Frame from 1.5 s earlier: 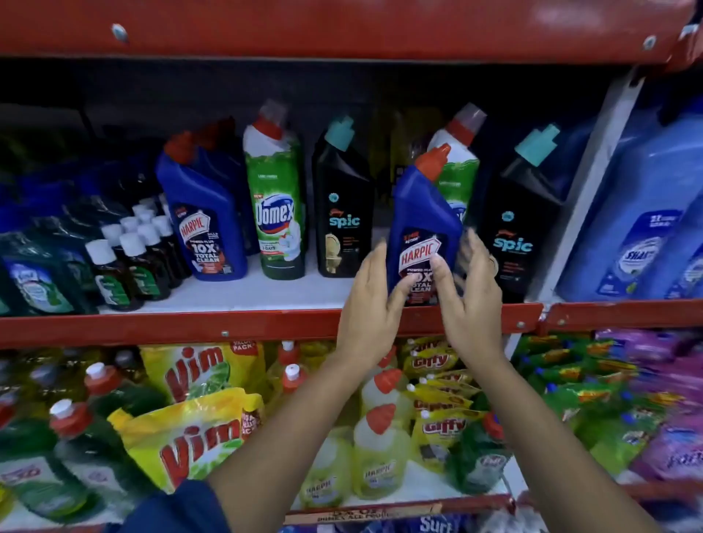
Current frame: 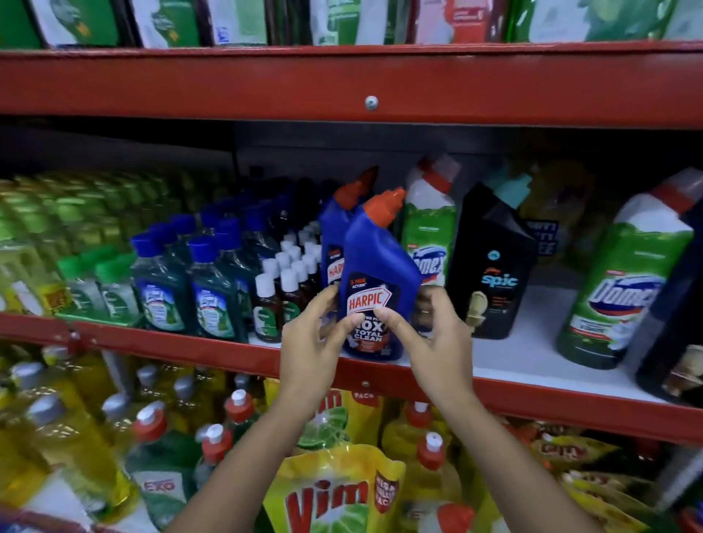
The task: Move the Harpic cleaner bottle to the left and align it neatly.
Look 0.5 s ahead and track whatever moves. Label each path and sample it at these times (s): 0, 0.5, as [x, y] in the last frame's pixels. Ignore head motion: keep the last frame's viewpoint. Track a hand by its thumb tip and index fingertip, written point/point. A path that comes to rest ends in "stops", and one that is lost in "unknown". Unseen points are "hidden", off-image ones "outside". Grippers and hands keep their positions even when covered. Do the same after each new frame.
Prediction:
blue Harpic cleaner bottle: [377, 281] [342, 278]
left hand: [361, 312]/[354, 279] [326, 309]/[319, 280]
right hand: [381, 306]/[404, 295] [340, 299]/[372, 291]

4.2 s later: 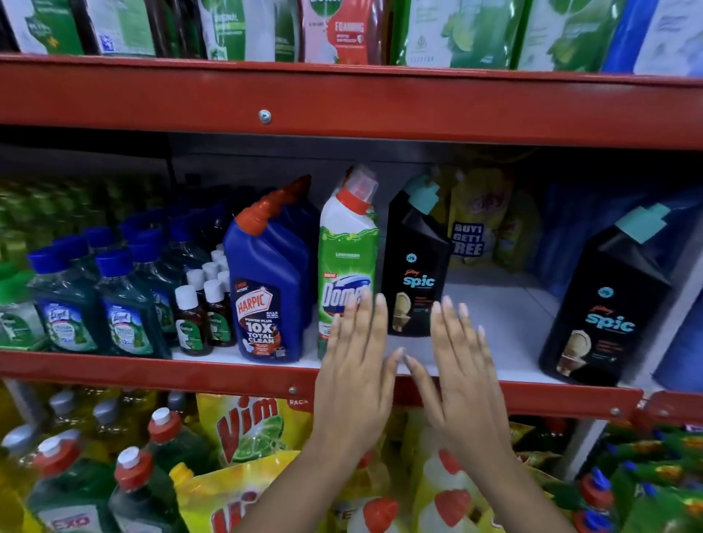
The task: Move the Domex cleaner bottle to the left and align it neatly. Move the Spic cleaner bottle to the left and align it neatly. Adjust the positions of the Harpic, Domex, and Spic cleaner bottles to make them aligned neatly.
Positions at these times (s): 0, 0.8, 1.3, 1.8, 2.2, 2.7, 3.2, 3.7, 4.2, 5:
black Spic cleaner bottle: [606, 306] [605, 305] [570, 294] [445, 281] [432, 290] stops
left hand: [399, 350]/[377, 296] [595, 326]/[569, 281] [557, 318]/[542, 284] [435, 304]/[409, 270] [423, 311]/[395, 281] [366, 309]/[351, 278] [258, 312]/[234, 288] [257, 314]/[237, 290] [256, 319]/[239, 293] [332, 340]/[324, 299]
right hand: [413, 358]/[438, 306] [620, 333]/[656, 301] [587, 320]/[603, 295] [454, 306]/[471, 277] [440, 315]/[457, 286] [401, 306]/[422, 275] [271, 324]/[297, 293] [287, 329]/[295, 296] [331, 322]/[334, 297] [353, 339]/[358, 309]

